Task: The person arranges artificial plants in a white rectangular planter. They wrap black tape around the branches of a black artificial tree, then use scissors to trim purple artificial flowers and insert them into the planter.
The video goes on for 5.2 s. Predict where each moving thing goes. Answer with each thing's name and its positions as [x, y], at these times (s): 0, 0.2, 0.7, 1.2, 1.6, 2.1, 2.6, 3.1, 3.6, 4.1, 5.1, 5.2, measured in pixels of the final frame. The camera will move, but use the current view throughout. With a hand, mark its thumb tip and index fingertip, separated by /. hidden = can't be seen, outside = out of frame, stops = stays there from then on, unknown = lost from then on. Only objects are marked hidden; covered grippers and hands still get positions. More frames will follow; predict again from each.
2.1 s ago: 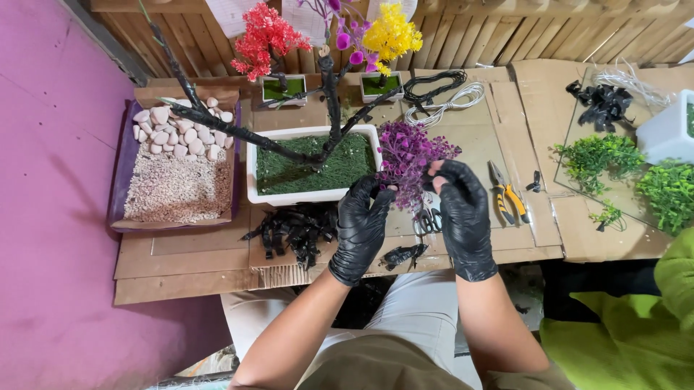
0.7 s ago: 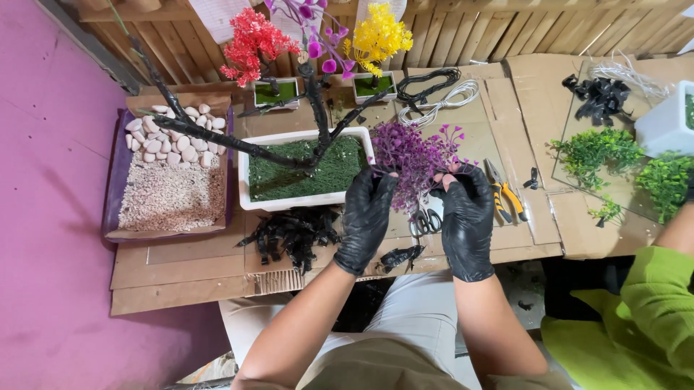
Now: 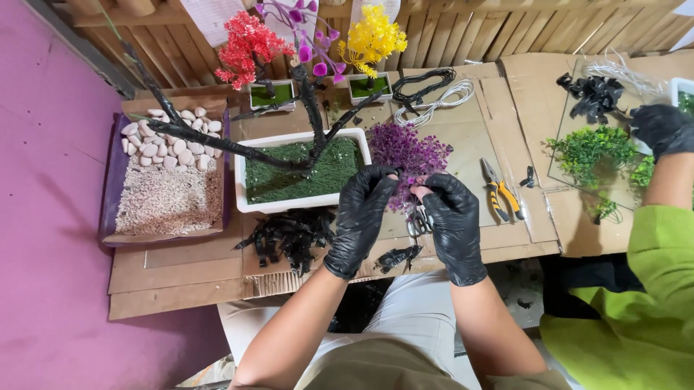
purple artificial flower sprig: [410, 188] [401, 190] [386, 199] [377, 205] [370, 206] [361, 193] [351, 179] [387, 171] [371, 177] [393, 187] [432, 143] [448, 133]
left hand: [397, 174]/[398, 167] [395, 181]/[394, 174] [384, 192]/[384, 184] [377, 197]/[375, 189] [382, 199]/[376, 190] [374, 193]/[368, 188] [349, 175]/[351, 164] [378, 205]/[377, 195] [373, 206]/[368, 199] [363, 202]/[370, 197] [378, 178]/[383, 172] [378, 165]/[382, 156]
right hand: [416, 189]/[425, 179] [409, 187]/[417, 178] [386, 195]/[391, 185] [380, 198]/[388, 188] [373, 200]/[379, 188] [369, 204]/[376, 194] [368, 199]/[373, 192] [381, 192]/[384, 185] [387, 195]/[390, 183] [396, 190]/[394, 183] [401, 178]/[408, 173] [412, 162]/[418, 158]

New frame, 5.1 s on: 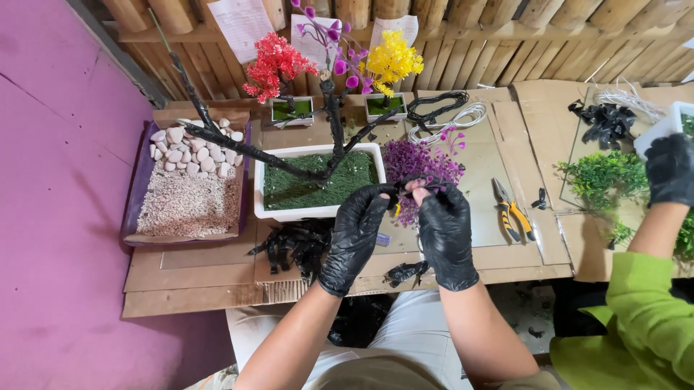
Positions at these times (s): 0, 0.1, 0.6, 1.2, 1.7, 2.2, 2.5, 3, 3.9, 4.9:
purple artificial flower sprig: [445, 157] [460, 148] [454, 94] [428, 85] [425, 84] [424, 85] [423, 88] [420, 78] [418, 89] [417, 90]
left hand: [391, 188]/[396, 183] [391, 176]/[395, 168] [395, 113]/[392, 111] [393, 102]/[388, 99] [395, 102]/[391, 99] [398, 99]/[393, 96] [395, 99]/[391, 95] [392, 101]/[388, 98] [396, 117]/[393, 110] [319, 302]/[279, 271]
right hand: [413, 189]/[420, 185] [424, 174]/[431, 171] [426, 112]/[430, 111] [406, 97]/[410, 103] [402, 93]/[406, 99] [400, 95]/[401, 99] [401, 94]/[401, 98] [400, 100]/[400, 99] [412, 114]/[407, 109] [332, 296]/[347, 261]

